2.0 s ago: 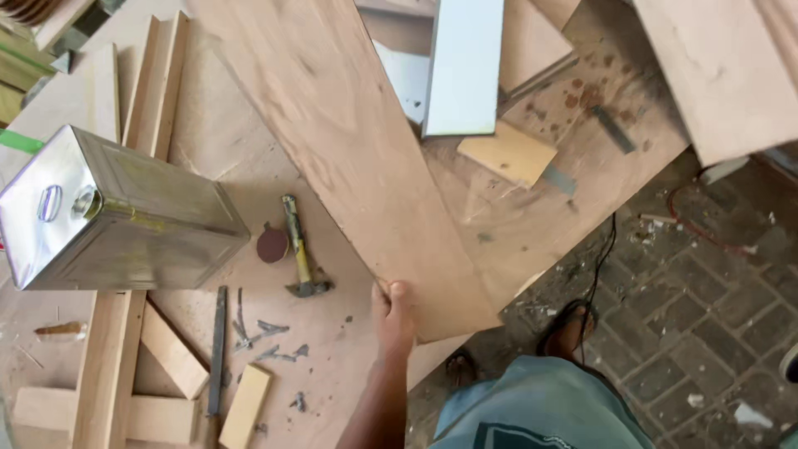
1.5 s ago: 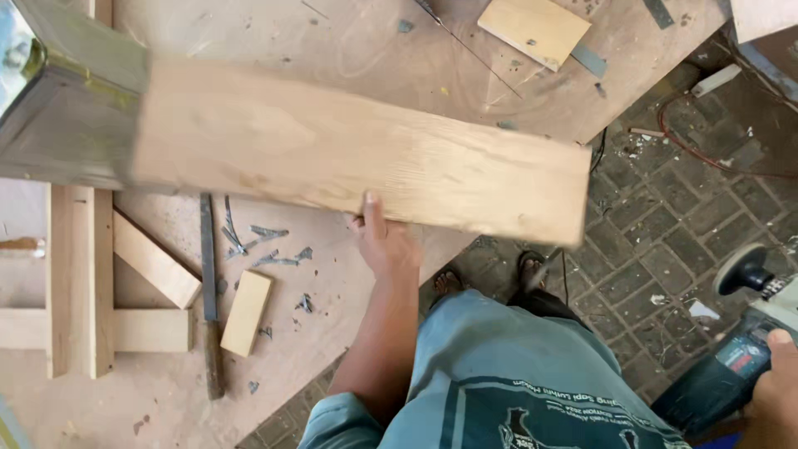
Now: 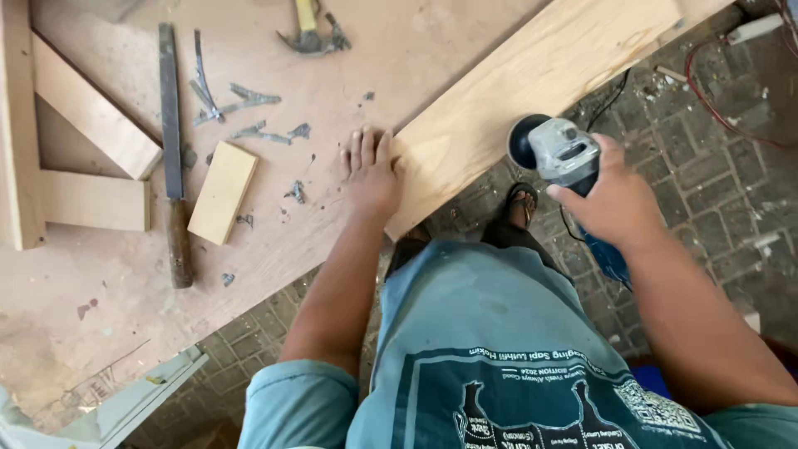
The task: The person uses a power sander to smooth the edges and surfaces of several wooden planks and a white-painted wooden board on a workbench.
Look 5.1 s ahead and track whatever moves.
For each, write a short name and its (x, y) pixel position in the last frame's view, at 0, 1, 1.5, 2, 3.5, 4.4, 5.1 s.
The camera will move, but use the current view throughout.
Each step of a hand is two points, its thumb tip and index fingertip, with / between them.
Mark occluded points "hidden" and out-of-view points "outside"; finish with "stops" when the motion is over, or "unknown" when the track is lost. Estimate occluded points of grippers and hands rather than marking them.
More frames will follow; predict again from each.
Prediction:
wooden board with one white face: (517, 94) (517, 102) (513, 103) (512, 102) (491, 110) (482, 125) (479, 131)
blue and silver power sander: (580, 185) (685, 94) (608, 126) (738, 34) (480, 222) (528, 201) (457, 246)
left hand: (400, 158)/(387, 131) (421, 182)/(388, 138) (418, 181)/(383, 141) (418, 183)/(382, 143) (402, 148)/(383, 150) (404, 149)/(387, 146) (408, 147)/(390, 143)
right hand: (553, 190)/(601, 137) (663, 96)/(717, 48) (590, 144)/(618, 85) (710, 38)/outside (459, 239)/(488, 179) (503, 208)/(548, 163) (441, 263)/(469, 202)

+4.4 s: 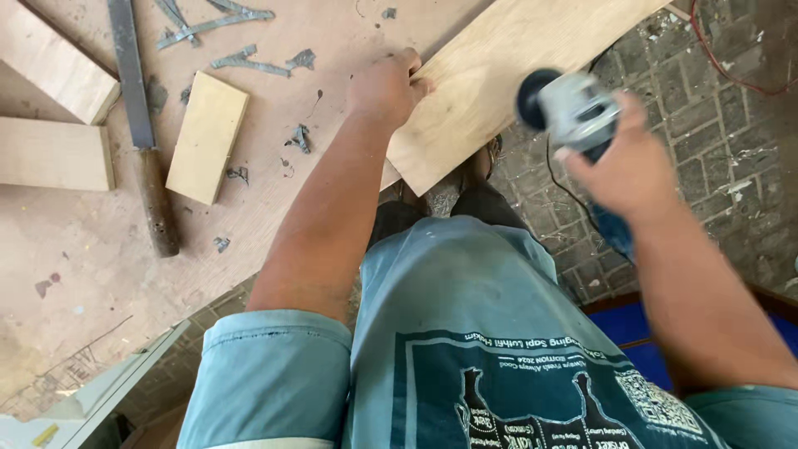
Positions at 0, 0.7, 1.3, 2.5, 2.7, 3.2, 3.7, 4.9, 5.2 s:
wooden board with one white face: (530, 52) (527, 60) (514, 69) (515, 67) (519, 63) (515, 68) (517, 68) (557, 16) (554, 16)
blue and silver power sander: (592, 143) (503, 197) (437, 188) (416, 158) (421, 168) (431, 172) (529, 176) outside outside
left hand: (431, 83)/(412, 79) (437, 81)/(414, 76) (441, 86)/(422, 59) (440, 93)/(423, 61) (440, 94)/(423, 66) (438, 91)/(422, 62) (437, 89)/(412, 51) (537, 78)/(511, 18) (533, 85)/(510, 20)
right hand: (564, 152)/(618, 98) (487, 217)/(516, 146) (430, 216)/(440, 142) (407, 188)/(418, 109) (418, 200)/(425, 124) (427, 203)/(435, 126) (511, 202)/(546, 136) outside outside

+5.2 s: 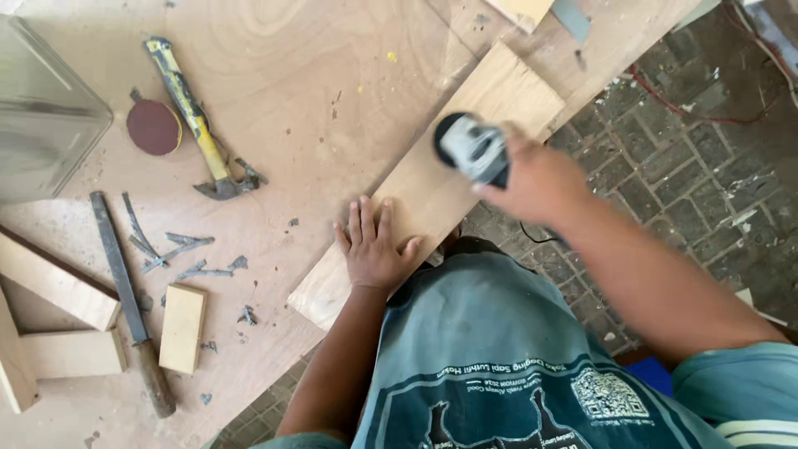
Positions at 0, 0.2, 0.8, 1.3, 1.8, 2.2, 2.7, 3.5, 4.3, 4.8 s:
blue and silver power sander: (495, 165) (491, 133) (558, 107) (602, 159) (614, 156) (596, 146) (521, 201) (491, 126) (536, 87) (613, 152)
left hand: (418, 243)/(386, 201) (420, 247)/(387, 202) (425, 244)/(386, 203) (422, 244)/(385, 200) (427, 256)/(386, 201) stops
right hand: (478, 187)/(504, 130) (474, 158)/(503, 97) (531, 106)/(590, 53) (577, 153)/(640, 116) (596, 146)/(662, 113) (575, 144)/(633, 102) (510, 216)/(541, 163) (468, 153)/(504, 93) (511, 95)/(557, 29) (587, 150)/(658, 111)

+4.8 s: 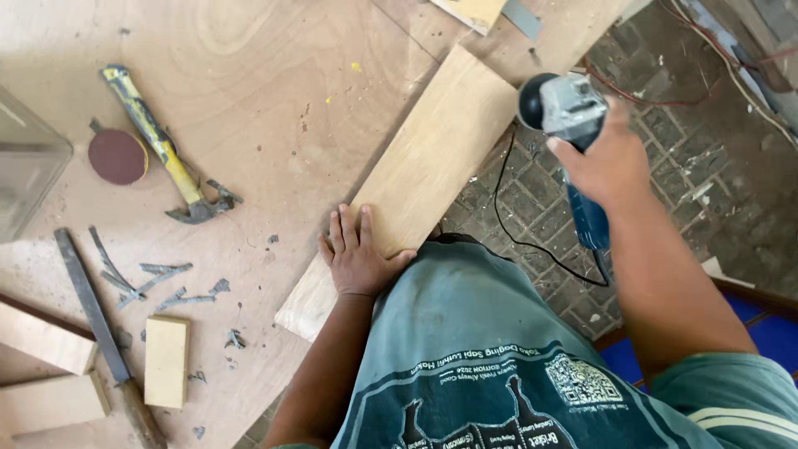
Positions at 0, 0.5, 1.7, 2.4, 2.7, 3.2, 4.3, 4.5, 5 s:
wooden board with one white face: (401, 200) (403, 202) (413, 175) (393, 196) (434, 206) (441, 204) (447, 205) stops
blue and silver power sander: (580, 143) (636, 222) (665, 272) (593, 383) (579, 337) (549, 314) (558, 310) (557, 311) (551, 314)
left hand: (416, 255)/(364, 208) (392, 231)/(349, 197) (372, 206)/(395, 180) (349, 223)/(388, 201) (392, 265)/(429, 225) (425, 226)/(421, 175) stops
right hand: (556, 144)/(615, 102) (628, 206)/(683, 191) (682, 252)/(707, 250) (608, 376)/(632, 367) (602, 331)/(607, 330) (576, 306)/(574, 303) (576, 295)/(582, 292) (576, 294)/(582, 294) (572, 297)/(574, 298)

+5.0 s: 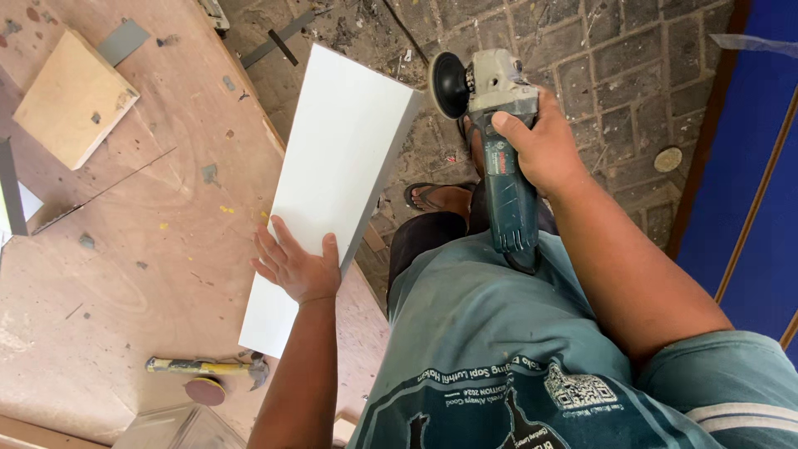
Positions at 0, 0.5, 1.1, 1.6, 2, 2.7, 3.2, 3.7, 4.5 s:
wooden board with one white face: (327, 206) (322, 216) (308, 271) (305, 284) (309, 283) (317, 284) (319, 279) stops
blue and silver power sander: (505, 150) (554, 128) (584, 86) (518, 130) (515, 127) (457, 83) (497, 115) (484, 106) (457, 78)
left hand: (331, 236)/(276, 219) (395, 191)/(354, 141) (399, 253)/(363, 216) (344, 234)/(291, 268) (350, 228)/(292, 266) stops
right hand: (493, 117)/(514, 97) (549, 103)/(574, 81) (567, 91)/(585, 18) (530, 164)/(479, 95) (532, 158)/(473, 101) (480, 116)/(419, 56) (519, 143)/(459, 89) (507, 138)/(449, 78) (479, 117)/(425, 53)

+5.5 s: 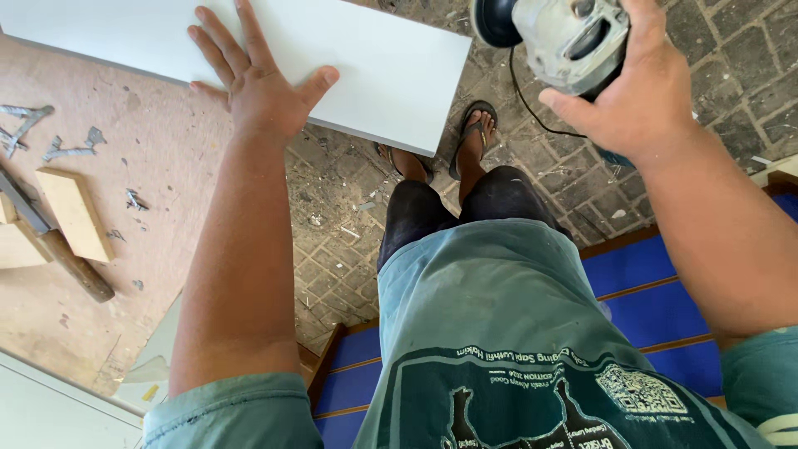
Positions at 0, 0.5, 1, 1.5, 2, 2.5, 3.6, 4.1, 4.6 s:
wooden board with one white face: (243, 52) (241, 48) (233, 32) (237, 35) (236, 35) (235, 32) (232, 34) (233, 36) (225, 34)
blue and silver power sander: (586, 60) (547, 134) (586, 80) (558, 104) (553, 103) (551, 103) (555, 99) (552, 98) (628, 161)
left hand: (334, 74)/(234, 3) (333, 75)/(234, 1) (332, 75)/outside (330, 77)/(229, 0) (328, 80)/(228, 2) (326, 79)/(225, 2) (326, 79)/(224, 2) (323, 78)/(222, 1) (350, 107)/(286, 136)
right hand: (551, 99)/outside (524, 172)/(563, 85) (578, 62)/(601, 19) (562, 77)/(561, 57) (555, 83)/(556, 62) (551, 77)/(566, 51) (557, 67)/(551, 52) (553, 58)/(558, 44) (637, 121)/(618, 137)

